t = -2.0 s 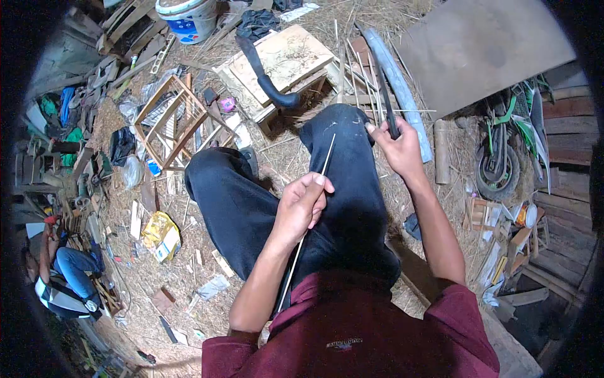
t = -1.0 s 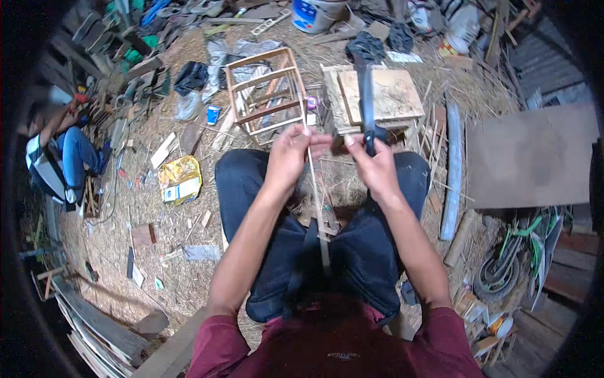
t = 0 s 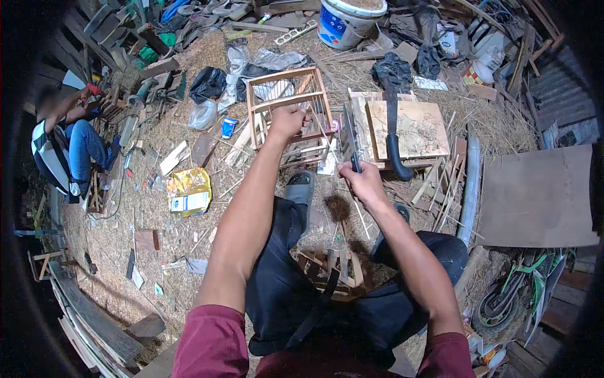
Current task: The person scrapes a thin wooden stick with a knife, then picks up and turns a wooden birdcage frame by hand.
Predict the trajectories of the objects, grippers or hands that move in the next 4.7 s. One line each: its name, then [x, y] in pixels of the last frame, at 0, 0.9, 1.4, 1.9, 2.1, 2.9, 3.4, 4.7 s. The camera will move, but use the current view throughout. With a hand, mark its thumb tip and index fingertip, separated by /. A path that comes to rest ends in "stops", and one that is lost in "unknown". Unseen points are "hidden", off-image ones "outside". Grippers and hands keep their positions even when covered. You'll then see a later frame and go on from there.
thin wooden stick: [342, 172] [337, 169] [338, 170] [336, 169] [333, 164] [358, 170] [409, 119] [476, 159]
black-handled pointed knife: [351, 138] [346, 140] [348, 140] [348, 138] [341, 134] [370, 154] [428, 130] [520, 124]
wooden birdcage frame: [289, 113] [289, 113] [289, 113] [289, 113] [289, 113] [290, 108] [286, 130] [406, 64]
left hand: [303, 109]/[307, 114] [313, 107]/[315, 112] [312, 108]/[314, 112] [311, 110]/[312, 109] [310, 109]/[312, 107] [304, 123]/[304, 117] [275, 91]/[263, 89] outside
right hand: [340, 168]/[342, 173] [337, 167]/[337, 172] [336, 165]/[336, 173] [334, 162]/[333, 170] [330, 158]/[331, 167] [360, 177]/[362, 180] [418, 156]/[420, 160] [502, 132]/[495, 128]

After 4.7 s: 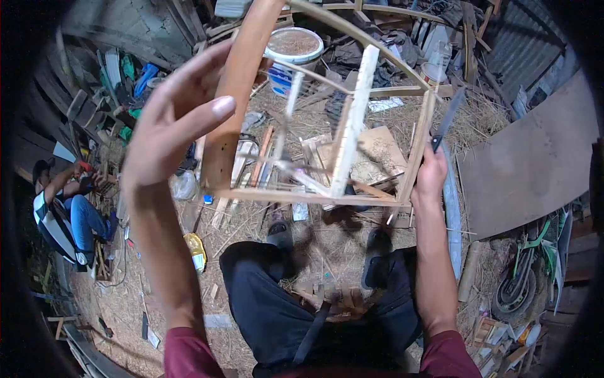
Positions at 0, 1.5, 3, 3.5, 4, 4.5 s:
thin wooden stick: [408, 175] [452, 253] [537, 248] [487, 312] outside outside
black-handled pointed knife: [446, 121] [475, 241] [581, 238] [515, 314] [441, 356] [450, 357]
wooden birdcage frame: [316, 113] [389, 266] [377, 231] [378, 238] stops
left hand: [233, 100]/[235, 42] [458, 216]/[448, 162] [331, 227]/[304, 172] [342, 228]/[304, 164] [327, 230]/[288, 164] [328, 229]/[295, 164]
right hand: [429, 137]/[421, 137] [462, 237]/[459, 239] [553, 249]/[549, 235] [440, 318]/[449, 316] [354, 375]/[359, 369] [357, 375]/[367, 370]

